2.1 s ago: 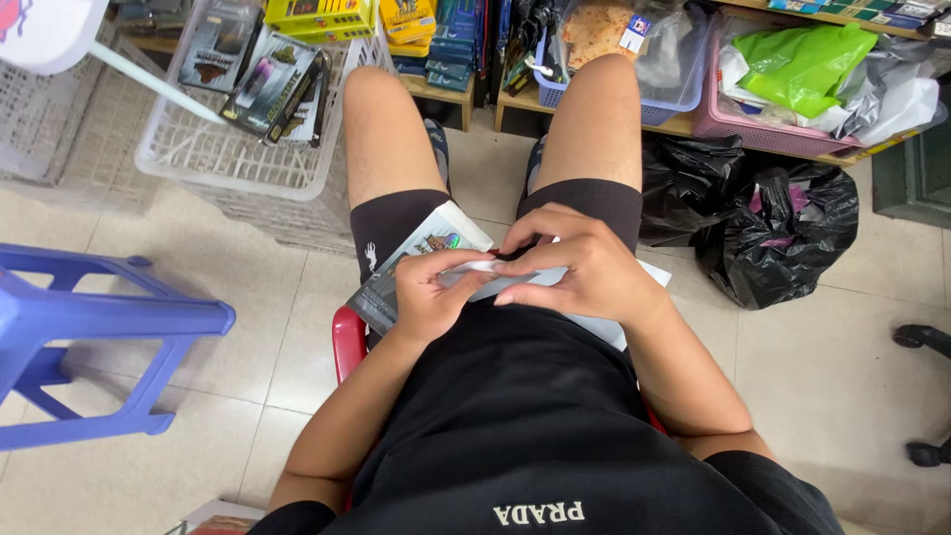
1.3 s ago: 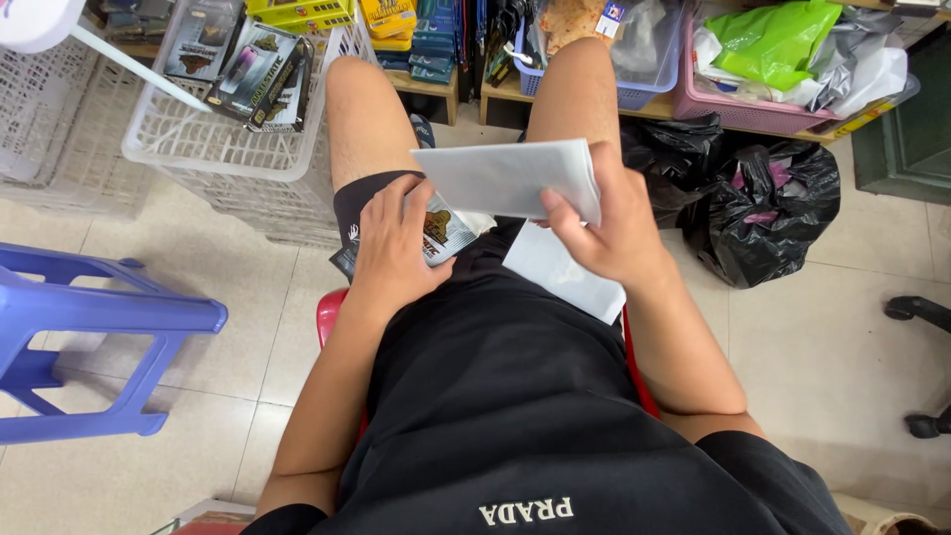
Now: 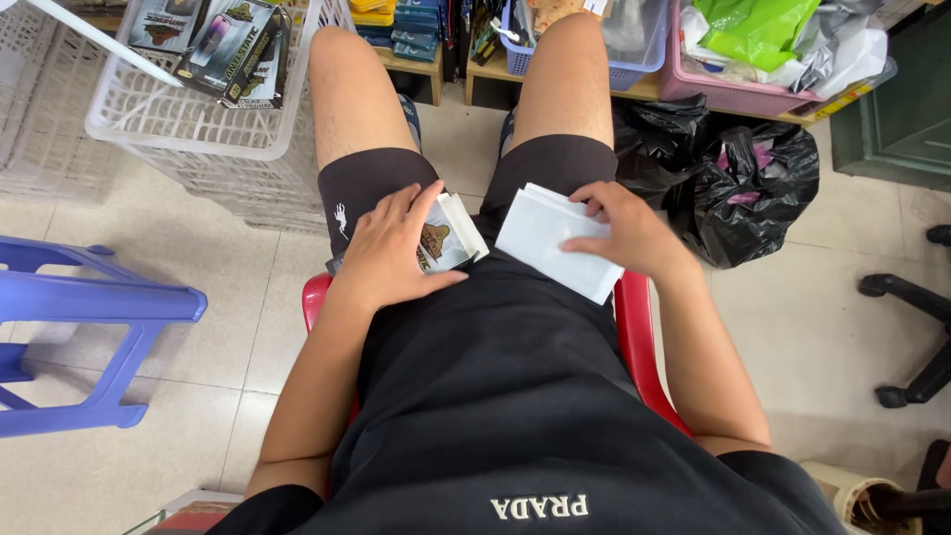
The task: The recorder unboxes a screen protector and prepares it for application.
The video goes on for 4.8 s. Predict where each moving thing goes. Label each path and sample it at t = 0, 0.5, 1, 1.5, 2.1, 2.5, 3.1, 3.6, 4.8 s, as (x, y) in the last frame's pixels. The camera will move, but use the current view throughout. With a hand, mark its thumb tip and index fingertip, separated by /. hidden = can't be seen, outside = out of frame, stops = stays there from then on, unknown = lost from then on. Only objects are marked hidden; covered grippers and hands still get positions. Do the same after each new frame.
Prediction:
silver screen protector box: (434, 238) (338, 267) stops
white protector sleeve: (557, 247) (546, 245) (501, 230) (497, 225) (500, 245) (438, 197) (450, 240) (349, 163) (412, 162)
black glass screen protector: hidden hidden hidden hidden (540, 205) (556, 248) (480, 258) (404, 178) (452, 198)
left hand: (459, 279)/(435, 182) (469, 251)/(473, 193) (490, 275)/(541, 244) (482, 279)/(527, 238) (482, 283)/(525, 244) (453, 215)/(485, 195) (447, 296)/(509, 256) (357, 194)/(429, 158) (418, 184)/(479, 192)
right hand: (565, 250)/(574, 204) (573, 240)/(566, 208) (566, 200)/(564, 185) (545, 190)/(540, 191) (569, 194)/(572, 181) (632, 187)/(629, 188) (506, 194)/(508, 187) (430, 310)/(398, 269) (487, 179)/(438, 140)

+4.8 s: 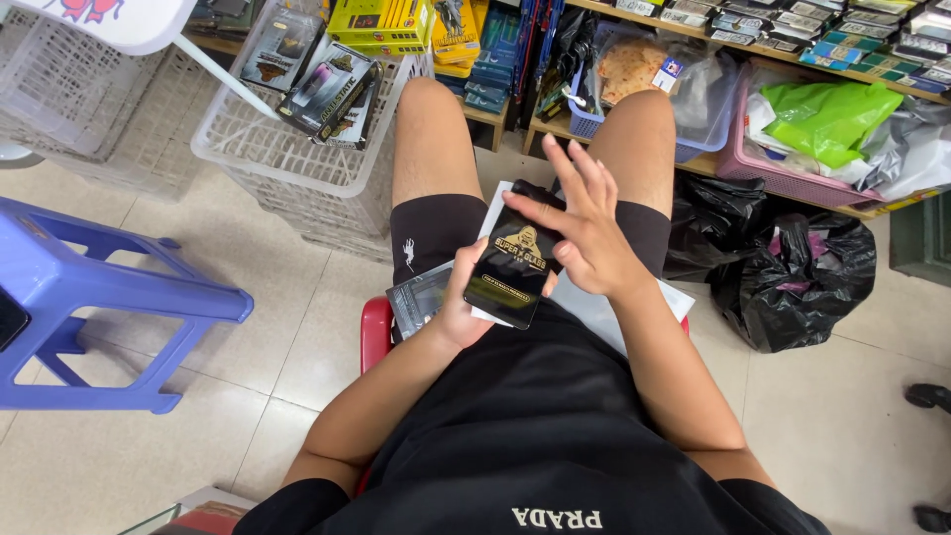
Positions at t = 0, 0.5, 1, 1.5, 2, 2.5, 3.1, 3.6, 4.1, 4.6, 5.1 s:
silver screen protector box: (422, 297) (422, 297) (422, 297) (422, 297) (422, 297) (422, 297) (422, 297) (422, 297) (422, 297) (422, 297) (476, 294)
white protector sleeve: (492, 223) (515, 249) (508, 335) (493, 292) (499, 289) (507, 305) (504, 291) (507, 294) (515, 296) (516, 271) (545, 252)
black glass screen protector: (516, 254) (538, 295) (552, 299) (625, 246) (639, 227) (614, 245) (587, 243) (547, 262) (520, 269) hidden hidden
left hand: (484, 235)/(541, 250) (500, 291)/(561, 306) (513, 302)/(520, 286) (500, 278)/(500, 264) (502, 274)/(502, 264) (511, 290)/(507, 278) (507, 280)/(501, 262) (510, 274)/(509, 263) (512, 280)/(507, 267) (515, 278)/(511, 259) (500, 325)/(485, 247)
right hand: (556, 245)/(510, 199) (643, 232)/(577, 195) (568, 310)/(556, 285) (690, 237)/(751, 218) (701, 227)/(758, 217) (679, 238)/(734, 226) (626, 241)/(674, 209) (578, 273)/(581, 243) (542, 306)/(538, 278) (525, 286)/(525, 244) (566, 257)/(590, 237)

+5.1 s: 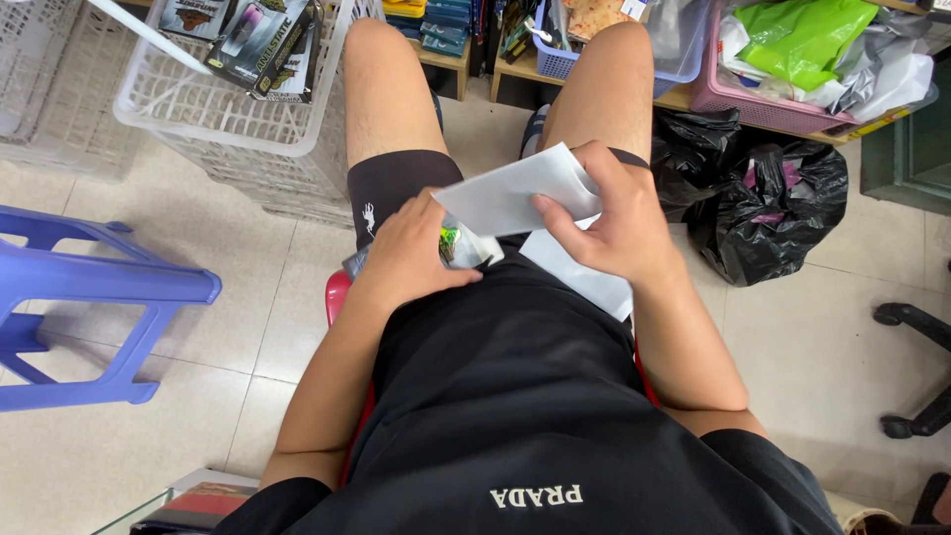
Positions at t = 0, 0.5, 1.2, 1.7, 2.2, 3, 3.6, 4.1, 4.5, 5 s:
silver screen protector box: (446, 245) (439, 219) (453, 222) (457, 243) (420, 259) stops
white protector sleeve: (517, 195) (534, 217) (489, 216) hidden hidden hidden hidden hidden hidden hidden
white protector sleeve: (582, 273) (582, 273) (582, 273) (583, 250) (555, 284) (524, 270) (506, 270) (511, 275) (523, 288) (528, 289)
left hand: (476, 279)/(455, 197) (484, 237)/(441, 156) (489, 252)/(472, 162) (496, 255)/(467, 171) (520, 296)/(550, 231) (492, 314)/(547, 284) (482, 306)/(546, 255) (486, 306)/(550, 250) (488, 321)/(551, 259) (487, 326)/(553, 266)
right hand: (540, 199)/(563, 174) (572, 223)/(592, 202) (547, 232)/(553, 146) (592, 269)/(612, 207) (575, 294)/(581, 260) (564, 248)/(575, 207) (540, 236)/(546, 208) (537, 232)/(537, 203) (551, 212)/(550, 226) (568, 238)/(549, 243)

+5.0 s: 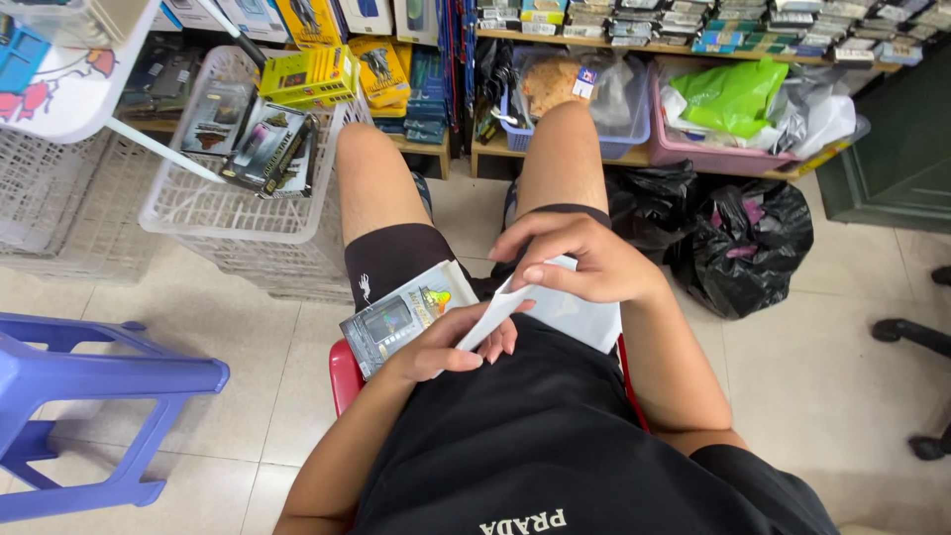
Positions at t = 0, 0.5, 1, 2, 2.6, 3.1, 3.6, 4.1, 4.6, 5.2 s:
white protector sleeve: (492, 317) (484, 304) (468, 311) (388, 239) (419, 244) (449, 258) (491, 288) (472, 311) stops
black glass screen protector: hidden (563, 258) (506, 331) (436, 263) (458, 278) (478, 296) (496, 280) (493, 306) (581, 273) (564, 257)
left hand: (470, 362)/(528, 306) (465, 350)/(501, 309) (473, 348)/(520, 285) (393, 256)/(453, 229) (422, 267)/(461, 266) (446, 276)/(502, 288) (469, 310)/(479, 283) (460, 309)/(461, 290) (462, 297)/(428, 256) (472, 295)/(444, 253)
right hand: (528, 274)/(514, 281) (614, 228)/(612, 227) (516, 287)/(511, 280) (454, 387)/(420, 344) (476, 335)/(432, 282) (527, 244)/(480, 210) (516, 289)/(512, 272) (506, 322)/(491, 307) (632, 266)/(674, 245) (594, 244)/(642, 219)

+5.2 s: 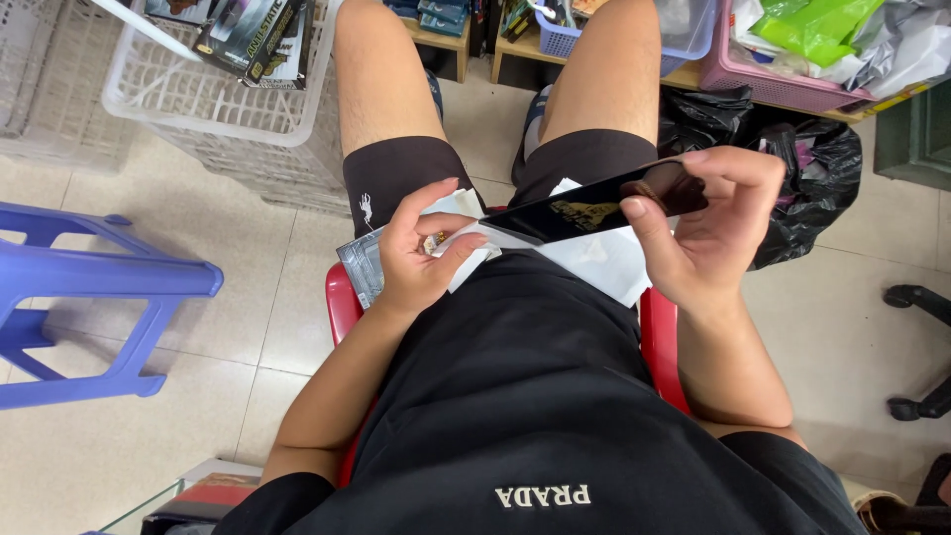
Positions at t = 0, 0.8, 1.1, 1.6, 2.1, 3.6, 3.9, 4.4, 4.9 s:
silver screen protector box: (369, 262) (369, 262) (369, 262) (369, 262) (432, 240) (459, 239) (442, 234) (402, 250) (402, 250)
white protector sleeve: (478, 248) (491, 248) (494, 276) (464, 269) (527, 186) (489, 217) hidden hidden hidden
black glass screen protector: (594, 207) (551, 233) (510, 270) hidden hidden hidden hidden hidden hidden
white protector sleeve: (597, 259) (597, 259) (597, 259) (597, 259) (597, 259) (580, 250) (582, 238) (547, 251) (613, 238)
left hand: (480, 238)/(451, 186) (499, 254)/(486, 237) (498, 273)/(501, 263) (490, 269)/(483, 255) (447, 282)/(439, 196) (478, 278)/(451, 171) (472, 264)/(429, 173) (563, 303)/(561, 249) (570, 307)/(608, 205)
right hand: (632, 194)/(699, 170) (571, 245)/(641, 219) (528, 324)/(548, 277) (491, 296)/(491, 264) (570, 198)/(599, 172) (571, 269)/(568, 189) (568, 242)/(564, 176) (556, 256)/(536, 216) (691, 181)/(704, 174)

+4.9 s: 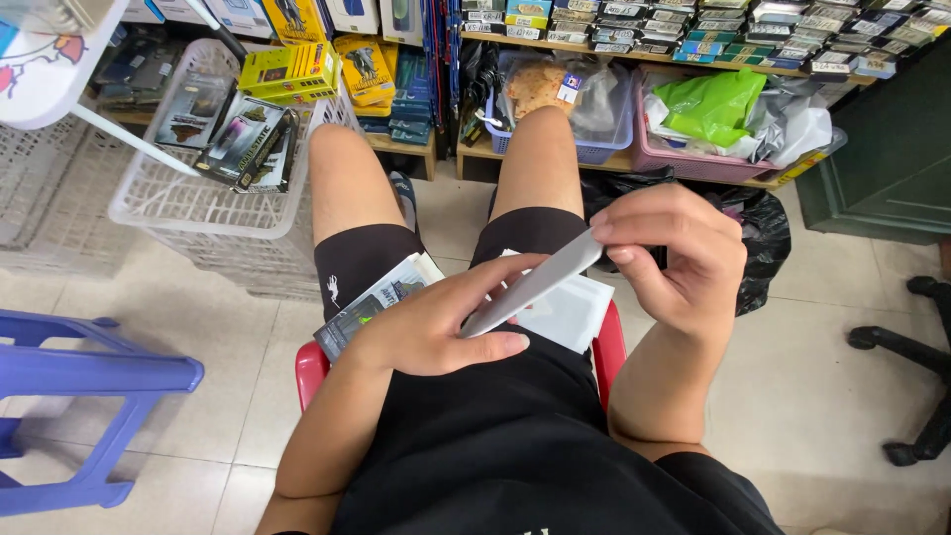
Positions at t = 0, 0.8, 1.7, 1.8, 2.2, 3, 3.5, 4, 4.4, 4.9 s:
white protector sleeve: (535, 282) (522, 294) (492, 307) (492, 308) (487, 289) (476, 233) (459, 216) (358, 181) stops
black glass screen protector: hidden hidden hidden hidden (536, 256) (509, 284) (491, 296) (424, 257) (424, 250) (425, 242)
left hand: (522, 350)/(548, 261) (517, 352)/(543, 271) (477, 336)/(519, 304) (474, 327)/(517, 314) (482, 323)/(506, 288) (471, 257)/(499, 237) (443, 305)/(520, 276) (358, 237)/(463, 218) (365, 233)/(451, 202) (369, 239)/(439, 223)
right hand: (601, 235)/(610, 229) (586, 258)/(585, 249) (546, 275)/(545, 271) (546, 274)/(547, 266) (553, 255)/(560, 238) (556, 218)/(550, 214) (513, 218)/(507, 212) (477, 368)/(428, 305) (481, 435)/(414, 346) (475, 381)/(405, 304)

